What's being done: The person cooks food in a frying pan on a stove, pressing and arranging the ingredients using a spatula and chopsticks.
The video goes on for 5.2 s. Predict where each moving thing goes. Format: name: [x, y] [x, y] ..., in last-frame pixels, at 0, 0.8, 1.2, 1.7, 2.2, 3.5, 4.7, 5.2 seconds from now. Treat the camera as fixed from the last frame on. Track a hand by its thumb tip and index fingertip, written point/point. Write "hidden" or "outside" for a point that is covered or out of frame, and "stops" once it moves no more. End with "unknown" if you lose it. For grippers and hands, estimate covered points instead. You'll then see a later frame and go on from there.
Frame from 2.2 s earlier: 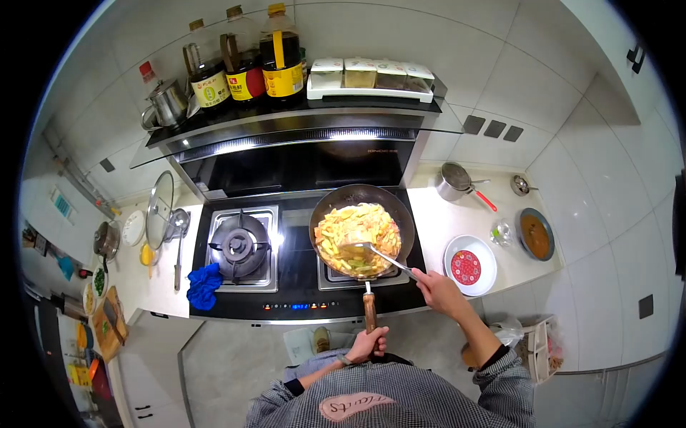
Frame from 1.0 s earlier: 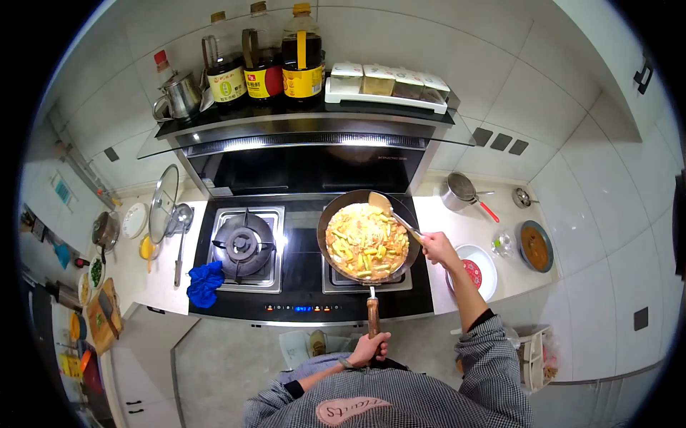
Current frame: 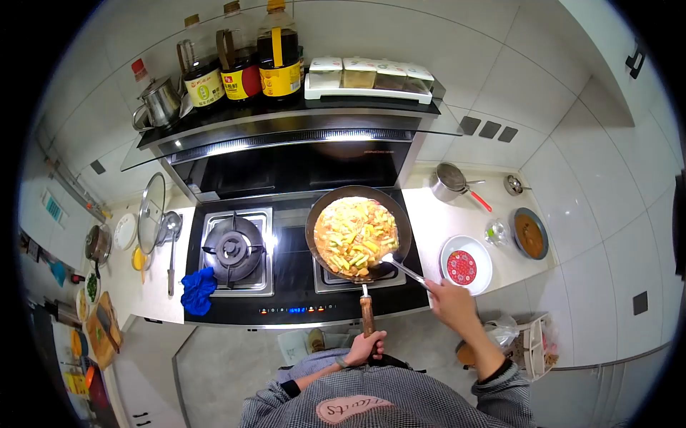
metal spatula: [406, 271] [383, 248] [388, 268] [389, 262] [382, 261] [411, 272] [353, 254] [352, 260]
right hand: [433, 297]/[427, 284] [405, 266]/[397, 265] [429, 301]/[425, 286] [418, 296]/[417, 281] [412, 296]/[410, 280] [452, 296]/[444, 282] [380, 285]/[375, 276] [380, 290]/[375, 282]

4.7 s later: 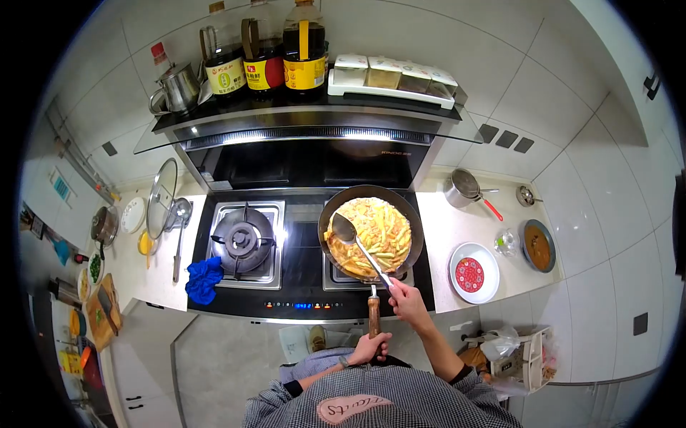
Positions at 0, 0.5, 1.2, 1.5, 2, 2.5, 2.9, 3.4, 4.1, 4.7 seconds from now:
metal spatula: [366, 254] [365, 259] [368, 276] [370, 279] [381, 278] [399, 278] [391, 275] [395, 269] [389, 275] [387, 255]
left hand: [390, 335]/[384, 340] [389, 334]/[383, 341] [390, 335]/[385, 340] [389, 334]/[385, 339] [390, 334]/[384, 339] [389, 334]/[383, 341] [389, 334]/[386, 341] [384, 334]/[386, 336] [301, 360]/[309, 357] [195, 393]/[197, 389]
right hand: [391, 286]/[386, 277] [390, 292]/[385, 283] [400, 312]/[393, 304] [400, 316]/[393, 308] [416, 312]/[415, 326] [428, 311]/[429, 325] [420, 312]/[405, 311] [420, 307]/[406, 305] [409, 303]/[402, 307] [251, 284]/[248, 271]

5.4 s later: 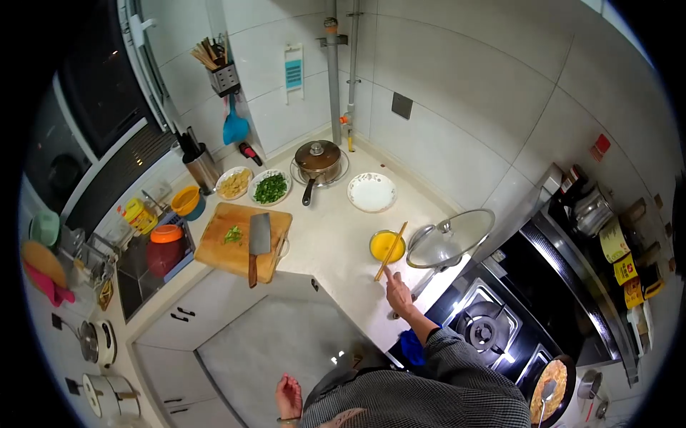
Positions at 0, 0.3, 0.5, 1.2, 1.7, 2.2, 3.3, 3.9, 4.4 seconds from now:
pair of wooden chopsticks: [390, 251] [387, 251] [389, 251] [450, 347] outside [581, 426] [557, 426] [576, 418] [555, 416]
left hand: [284, 378]/[286, 375] [289, 378]/[291, 376] [283, 377]/[285, 376] [342, 386]/[346, 384] outside outside outside stops
right hand: [388, 284]/[386, 268] [381, 279]/[378, 268] [383, 275]/[380, 267] [431, 377]/[437, 375] outside outside outside/[557, 425] [577, 422]/[577, 420] [556, 420]/[556, 416]

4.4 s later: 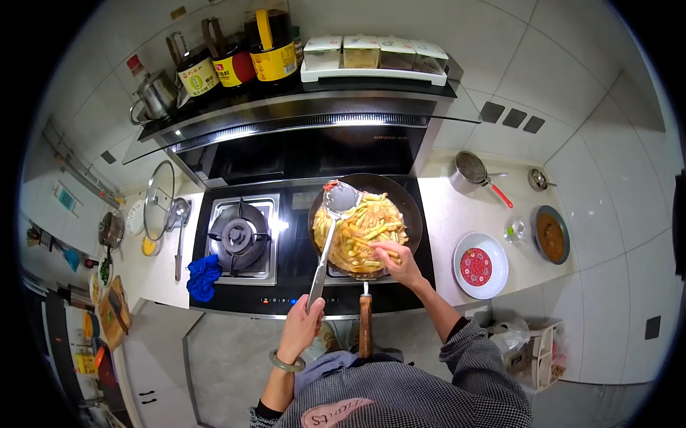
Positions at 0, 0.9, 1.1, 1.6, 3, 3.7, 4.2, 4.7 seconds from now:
pair of wooden chopsticks: [373, 247] [383, 215] [372, 238] [399, 250] [416, 224] [395, 267] [375, 205] [394, 263]
left hand: [322, 300]/[320, 310] [320, 299]/[318, 308] [320, 298]/[319, 310] [327, 296]/[326, 307] [319, 294]/[319, 305] [319, 292]/[317, 305] [315, 287]/[313, 302] [322, 288]/[319, 302]
right hand: [380, 250]/[374, 247] [386, 216]/[381, 212] [377, 238]/[370, 236] [408, 263]/[404, 258] [425, 222]/[421, 222] [402, 268]/[396, 264] [378, 207]/[373, 205] [400, 269]/[395, 266]

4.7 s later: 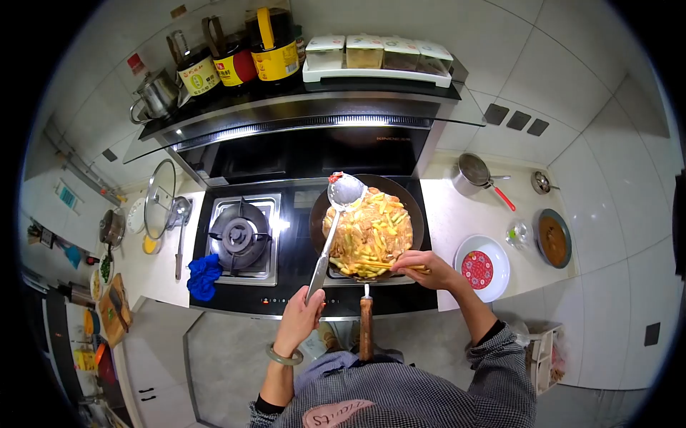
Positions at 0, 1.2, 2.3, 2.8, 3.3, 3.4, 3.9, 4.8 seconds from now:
metal spatula: [330, 235] [327, 265] [327, 263] [320, 247] [323, 246] stops
pair of wooden chopsticks: [394, 266] [409, 241] [417, 227] [378, 263] [407, 214] [399, 216] [388, 267] [388, 221]
left hand: [322, 291]/[319, 305] [319, 313]/[318, 323] [318, 315]/[318, 323] [312, 303]/[312, 313] [314, 301]/[313, 310] stops
right hand: [401, 273]/[396, 269] [425, 235]/[418, 238] [430, 224]/[425, 222] [382, 266]/[377, 260] [414, 213]/[408, 209] [403, 213]/[398, 209] [396, 270]/[390, 264] [391, 220]/[385, 218]

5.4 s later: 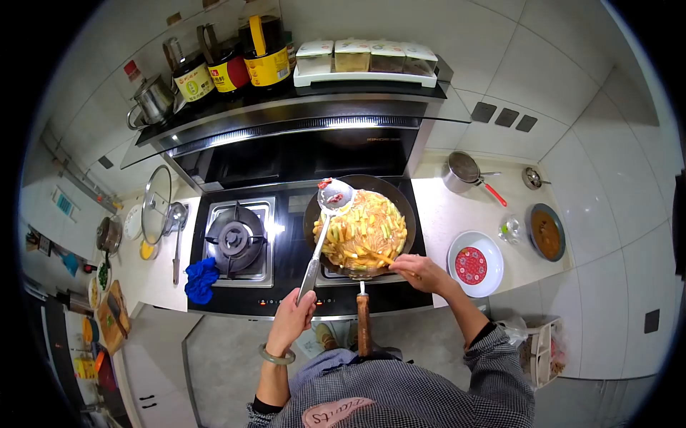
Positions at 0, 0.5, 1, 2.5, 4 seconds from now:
pair of wooden chopsticks: [389, 263] [400, 219] [370, 260] [378, 267] [404, 265]
right hand: [400, 273]/[394, 267] [407, 215]/[402, 214] [373, 262]/[368, 258] [386, 274]/[380, 269] [414, 268]/[412, 266]

